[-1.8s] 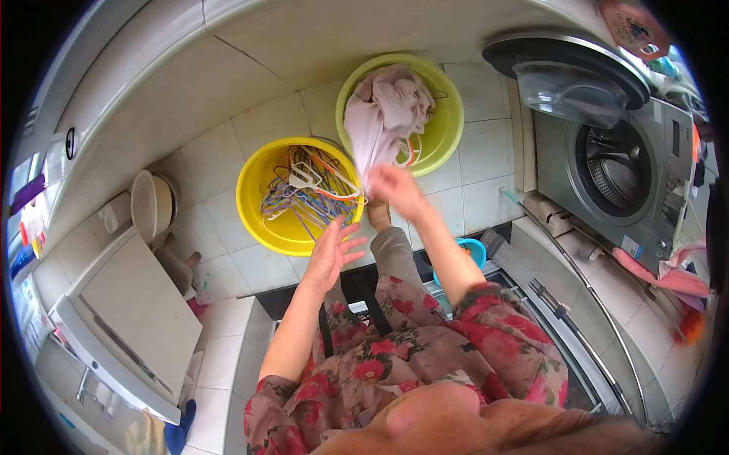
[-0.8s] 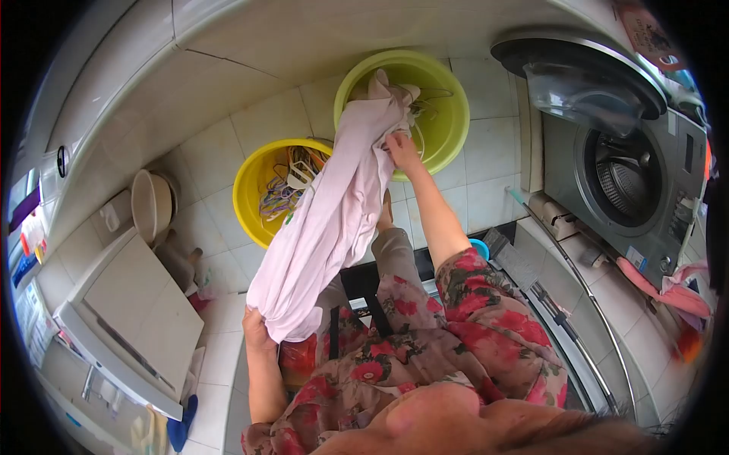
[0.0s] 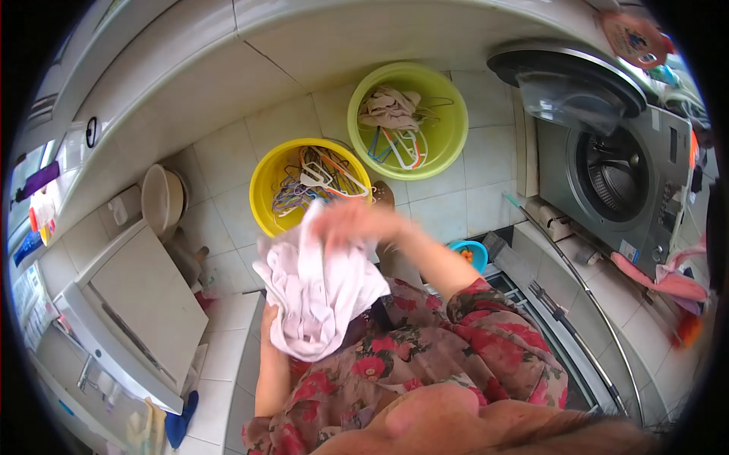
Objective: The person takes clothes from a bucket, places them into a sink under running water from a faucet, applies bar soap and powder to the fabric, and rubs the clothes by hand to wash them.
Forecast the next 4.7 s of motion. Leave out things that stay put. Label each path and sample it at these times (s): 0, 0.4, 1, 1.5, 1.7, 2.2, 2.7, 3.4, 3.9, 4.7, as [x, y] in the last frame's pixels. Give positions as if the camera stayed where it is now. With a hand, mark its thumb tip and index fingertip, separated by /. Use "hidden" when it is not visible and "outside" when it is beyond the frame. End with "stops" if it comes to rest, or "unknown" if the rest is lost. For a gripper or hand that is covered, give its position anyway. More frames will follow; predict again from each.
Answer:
pale pink garment: [319, 284] [320, 266] [357, 258] [284, 315] [274, 325] [208, 415] [149, 423] [72, 367] [71, 368] [77, 358]
left hand: [274, 297]/[293, 278] [288, 303]/[299, 287] [304, 304]/[326, 285] [268, 345]/[272, 317] [252, 379]/[250, 346] [209, 422]/[193, 399] [143, 426]/[136, 403] [91, 420]/[85, 402] [120, 363]/[118, 351] [98, 357]/[99, 346]
right hand: [331, 235]/[314, 226] [387, 128]/[392, 125] [326, 341]/[350, 339] [307, 269]/[297, 251] [279, 249]/[278, 231] [200, 413]/[176, 395] [121, 413]/[98, 381] [83, 385]/[73, 349] [80, 386]/[71, 355] [84, 376]/[77, 347]

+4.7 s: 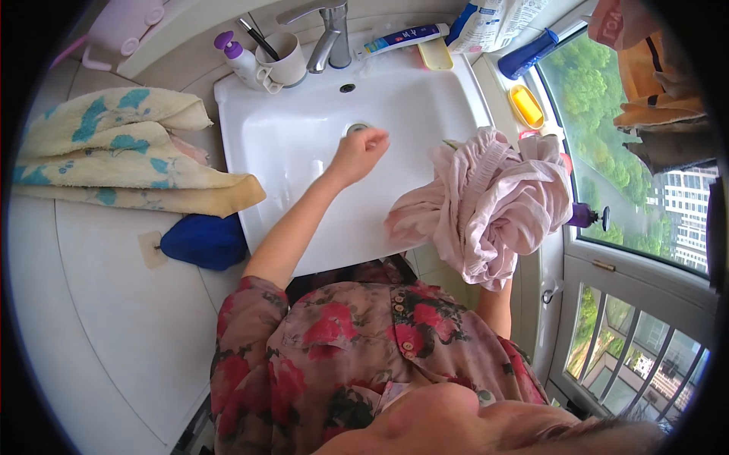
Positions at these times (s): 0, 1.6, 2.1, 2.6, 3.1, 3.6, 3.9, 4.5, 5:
pale pink garment: [490, 207] [505, 109] [436, 236] [203, 256] [316, 146] [388, 160] [365, 153] [356, 167] [356, 167]
chrome faucet lever: [313, 8] [313, 8] [313, 8] [313, 8] [313, 8] [313, 8] [313, 8] [332, 3] [332, 1]
metal drain stopper: [358, 130] hidden hidden [504, 214] hidden hidden hidden hidden hidden
left hand: [389, 141]/[386, 133] outside [528, 332]/[528, 156] [155, 448]/[112, 359] [325, 232]/[294, 203] [348, 170]/[318, 130] [364, 187]/[360, 151] [327, 48]/[328, 10] [304, 1]/outside
right hand: [486, 223]/[489, 205] [533, 119]/[528, 79] [554, 218]/[552, 95] [319, 312]/[294, 198] [377, 195]/[389, 141] [433, 128]/[440, 98] [393, 146]/[400, 126] [430, 206]/[433, 185] [429, 211]/[431, 199]

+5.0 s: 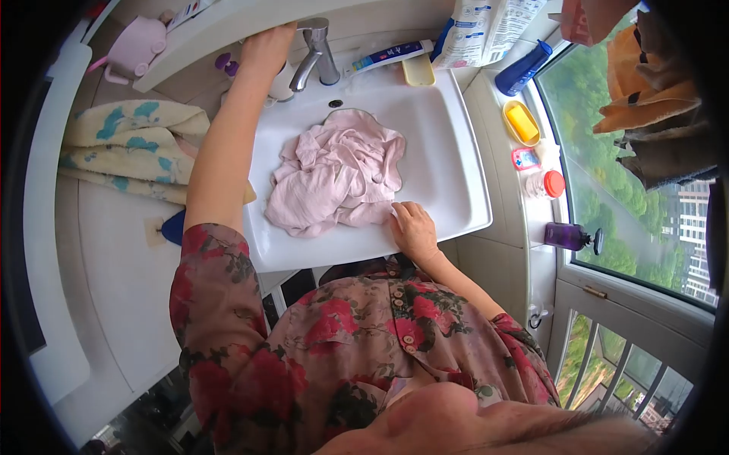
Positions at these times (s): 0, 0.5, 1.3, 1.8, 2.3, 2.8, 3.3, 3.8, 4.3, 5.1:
pale pink garment: [337, 173] [341, 170] [315, 147] [329, 155] [347, 168] [353, 174] [364, 165] [374, 164] [394, 166] [393, 169]
left hand: [277, 28]/[292, 9] [334, 199]/[337, 163] [291, 156]/[284, 152] [308, 168]/[299, 154] [280, 155]/[287, 167] [328, 207]/[312, 180] [298, 166]/[287, 144] [308, 161]/[294, 134] [296, 185]/[290, 157] [337, 207]/[338, 187]
right hand: [394, 215]/[397, 204] [394, 213]/[400, 200] [340, 140]/[358, 105] [309, 181]/[308, 168] [394, 109]/[388, 114] [356, 168]/[355, 166] [363, 183]/[354, 153] [392, 177]/[397, 151] [425, 181]/[430, 154] [424, 182]/[431, 155]

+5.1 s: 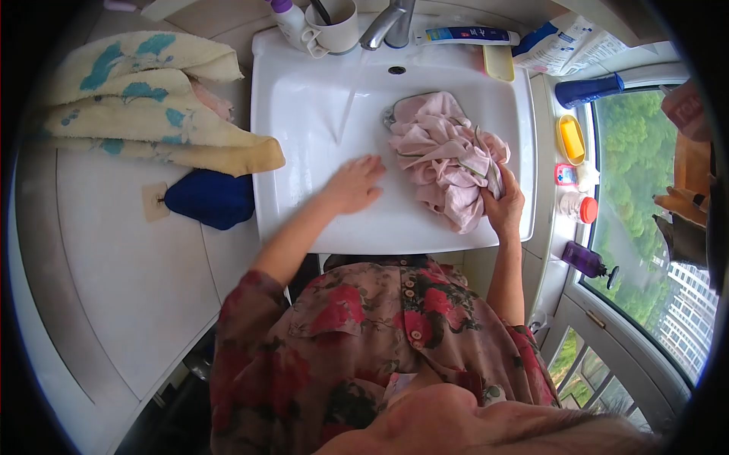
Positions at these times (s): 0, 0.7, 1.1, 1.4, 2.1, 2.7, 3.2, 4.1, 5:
pale pink garment: [448, 159] [417, 149] [379, 134] [381, 144] [374, 134] [380, 143] [346, 151] [371, 146] [379, 136]
left hand: [377, 187]/[381, 164] [368, 191]/[364, 176] [356, 157]/[332, 123] [373, 126]/[362, 117] [341, 119]/[335, 119] [343, 189]/[330, 144] [324, 127]/[333, 112] [365, 131]/[346, 109] [348, 159]/[335, 135]
right hand: [484, 186]/[498, 160] [438, 146]/[453, 122] [431, 122]/[449, 101] [393, 129]/[393, 109] [395, 109]/[411, 98] [430, 161]/[433, 143] [350, 152]/[348, 130] [377, 124]/[398, 101] [407, 101]/[413, 89]

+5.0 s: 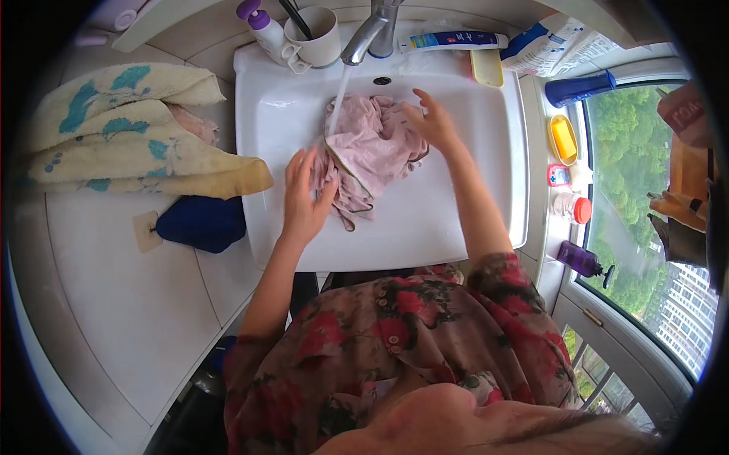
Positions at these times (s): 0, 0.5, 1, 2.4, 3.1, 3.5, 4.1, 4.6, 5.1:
pale pink garment: [367, 151] [351, 167] [360, 140] [364, 174] [360, 189] [358, 186] [365, 169] [346, 153] [350, 170]
left hand: [337, 179]/[322, 154] [339, 141]/[330, 124] [334, 166]/[330, 148] [328, 163]/[322, 148] [321, 172]/[321, 163] [321, 169]/[320, 164] [317, 148]/[318, 144] [346, 183]/[342, 173] [314, 168]/[324, 160]
right hand: [394, 112]/[400, 98] [328, 190]/[324, 174] [408, 138]/[398, 121] [375, 122]/[378, 115] [383, 152]/[382, 136] [381, 157]/[378, 134] [383, 147]/[375, 126] [344, 128]/[343, 108] [336, 163]/[333, 142]

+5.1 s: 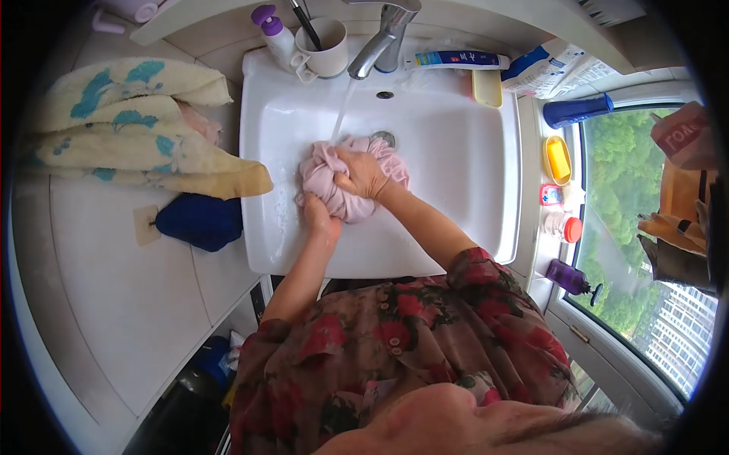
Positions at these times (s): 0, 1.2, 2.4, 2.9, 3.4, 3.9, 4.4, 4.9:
pale pink garment: [347, 180] [353, 200] [351, 207] [395, 227] [398, 219] [415, 187] [358, 198] [392, 208]
left hand: [313, 175]/[323, 169] [370, 240]/[356, 219] [340, 217]/[321, 199] [277, 213]/[279, 208] [286, 236]/[275, 225] [352, 195]/[343, 185] [294, 202]/[284, 193] [358, 219]/[350, 191]
right hand: [334, 173]/[333, 152] [347, 192]/[352, 158] [382, 226]/[382, 201] [558, 193]/[544, 166] [555, 170]/[535, 148] [589, 175]/[563, 141] [403, 195]/[403, 155] [403, 199]/[401, 197]

